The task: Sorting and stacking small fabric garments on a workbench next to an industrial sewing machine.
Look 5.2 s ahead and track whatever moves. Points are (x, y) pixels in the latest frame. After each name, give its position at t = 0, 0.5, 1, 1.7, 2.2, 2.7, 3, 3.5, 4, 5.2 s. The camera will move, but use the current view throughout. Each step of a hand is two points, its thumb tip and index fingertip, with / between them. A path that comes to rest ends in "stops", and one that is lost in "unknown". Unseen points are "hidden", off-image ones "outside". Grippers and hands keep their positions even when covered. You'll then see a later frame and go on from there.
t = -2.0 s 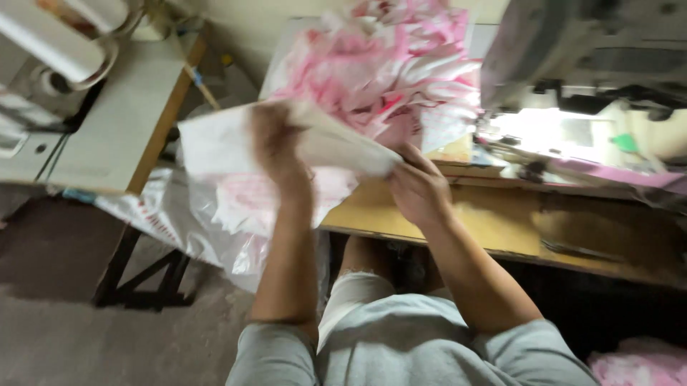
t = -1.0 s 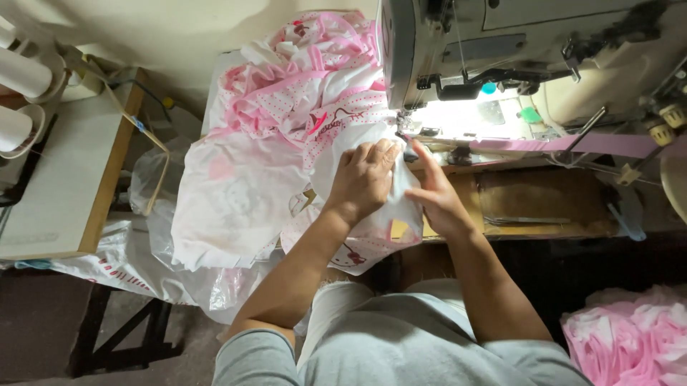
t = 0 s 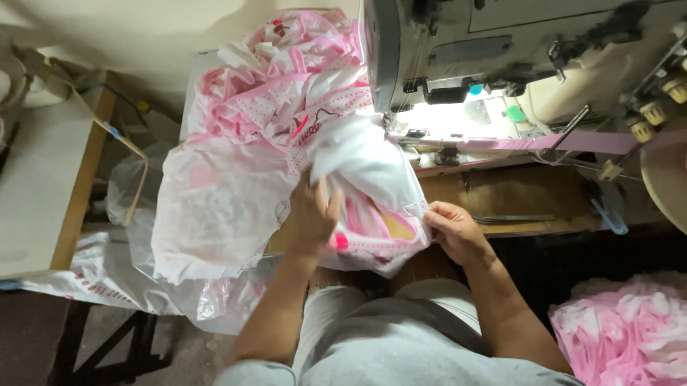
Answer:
white and pink Hello Kitty garment: (367, 193) (362, 191) (359, 177) (338, 130) (343, 120) stops
white and pink Hello Kitty garment: (217, 206) (217, 206) (217, 206) (217, 206) (217, 206) (221, 206) (227, 219) (237, 223) (243, 228) (338, 222)
left hand: (337, 186)/(331, 164) (349, 125)/(327, 101) (339, 221)/(351, 186) (316, 113)/(322, 104) (255, 181)/(251, 169) (253, 244)/(251, 248) (224, 214)/(223, 214) (288, 267)/(288, 272) (266, 275)/(270, 267) (381, 170)/(389, 156)
right hand: (427, 213)/(429, 220) (401, 189)/(402, 190) (411, 194)/(413, 178) (405, 189)/(398, 175) (355, 222)/(348, 217) (284, 205)/(284, 191) (305, 189)/(299, 180) (299, 242)/(293, 236) (319, 178)/(305, 168) (408, 208)/(419, 210)

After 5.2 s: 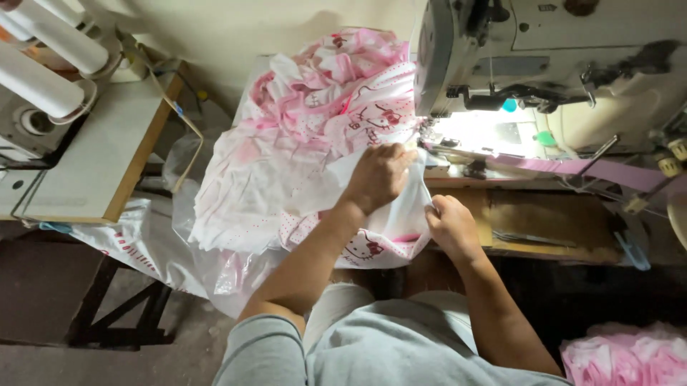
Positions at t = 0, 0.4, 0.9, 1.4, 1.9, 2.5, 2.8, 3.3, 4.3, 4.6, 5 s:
white and pink Hello Kitty garment: (360, 209) (370, 199) (385, 197) (391, 183) (389, 167) (383, 154) (379, 126) (376, 115) (381, 85) stops
white and pink Hello Kitty garment: (247, 193) (247, 193) (247, 193) (247, 193) (247, 193) (247, 193) (247, 193) (257, 182) (364, 208) (383, 198) (393, 192)
left hand: (406, 168)/(416, 157) (423, 177)/(420, 151) (401, 184)/(403, 174) (377, 138)/(357, 125) (387, 182)/(389, 166) (368, 175)/(391, 163) (375, 120)/(384, 112) (275, 218)/(273, 208) (396, 175)/(412, 155) (412, 177)/(415, 152) (395, 164)/(396, 161)
right hand: (426, 211)/(436, 214) (438, 214)/(433, 212) (440, 219)/(438, 215) (431, 221)/(425, 222) (424, 208)/(428, 182) (434, 183)/(428, 168) (424, 163)/(423, 156) (355, 130)/(359, 128) (423, 205)/(420, 201) (448, 218)/(444, 217) (443, 218)/(442, 220)

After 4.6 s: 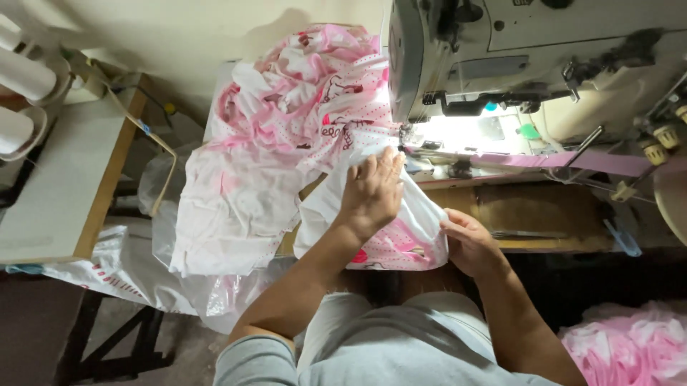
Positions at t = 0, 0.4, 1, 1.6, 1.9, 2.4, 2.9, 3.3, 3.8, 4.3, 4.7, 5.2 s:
white and pink Hello Kitty garment: (370, 209) (381, 203) (374, 192) (367, 178) (368, 151) (341, 116) (305, 122) (316, 122) stops
white and pink Hello Kitty garment: (234, 209) (234, 209) (234, 209) (234, 209) (234, 209) (234, 209) (234, 200) (242, 198) (298, 222) (383, 216) (385, 207) (372, 186)
left hand: (399, 183)/(400, 156) (380, 173)/(381, 170) (356, 129)/(340, 126) (350, 223)/(358, 190) (338, 145)/(343, 121) (307, 65)/(303, 60) (284, 228)/(280, 226) (267, 249)/(268, 239) (348, 169)/(340, 154) (409, 178)/(408, 153) (380, 201)/(379, 194) (365, 133)/(347, 116)
right hand: (440, 221)/(435, 221) (434, 221)/(433, 223) (421, 224)/(419, 227) (425, 207)/(430, 183) (415, 170)/(407, 163) (364, 191)/(356, 179) (316, 180)/(316, 177) (295, 207)/(289, 191) (386, 229)/(381, 207) (452, 220)/(448, 223) (441, 225)/(441, 226) (420, 225)/(421, 232)

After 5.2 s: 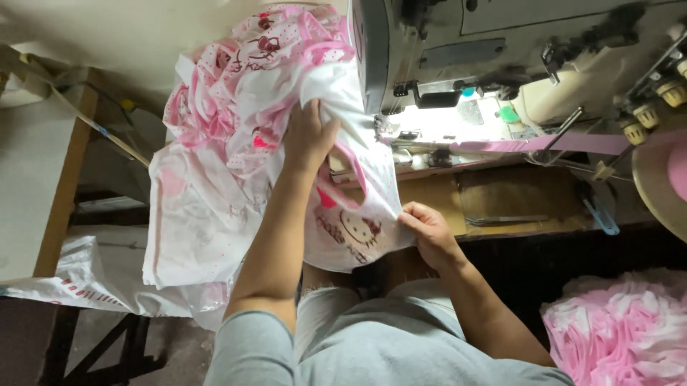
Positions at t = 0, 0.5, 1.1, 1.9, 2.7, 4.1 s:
white and pink Hello Kitty garment: (349, 177) (350, 165) (332, 123) (321, 119) (321, 119) hidden
white and pink Hello Kitty garment: (202, 217) (202, 217) (202, 217) (170, 215) (350, 225) (353, 182)
left hand: (338, 121)/(319, 102) (332, 202)/(325, 168) (315, 106)/(297, 78) (178, 272)/(170, 272) (373, 177)/(378, 157) (338, 179)/(344, 158)
right hand: (400, 214)/(402, 221) (401, 190)/(407, 169) (381, 157)/(385, 145) (230, 209)/(223, 192) (414, 218)/(410, 219) (401, 211)/(394, 206)

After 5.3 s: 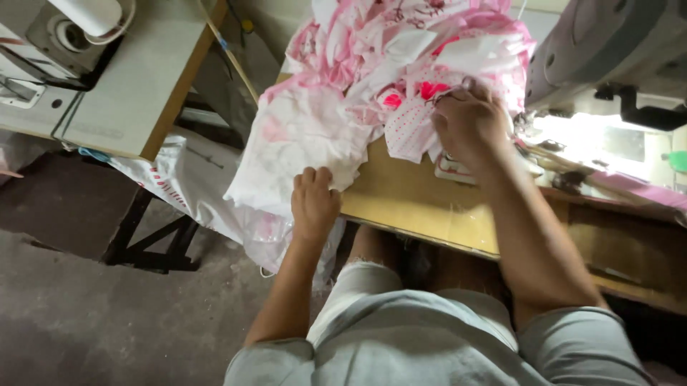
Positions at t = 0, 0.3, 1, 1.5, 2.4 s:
white and pink Hello Kitty garment: (301, 145) (291, 144) (447, 212) (468, 207) (460, 176)
left hand: (331, 195)/(328, 184) (306, 192)/(309, 196) (479, 179)/(503, 158) (502, 156)/(518, 133) (459, 89)/(458, 77)
right hand: (435, 119)/(439, 110) (340, 182)/(334, 154) (504, 239)/(500, 237) (533, 222)/(531, 223) (500, 212)/(493, 212)

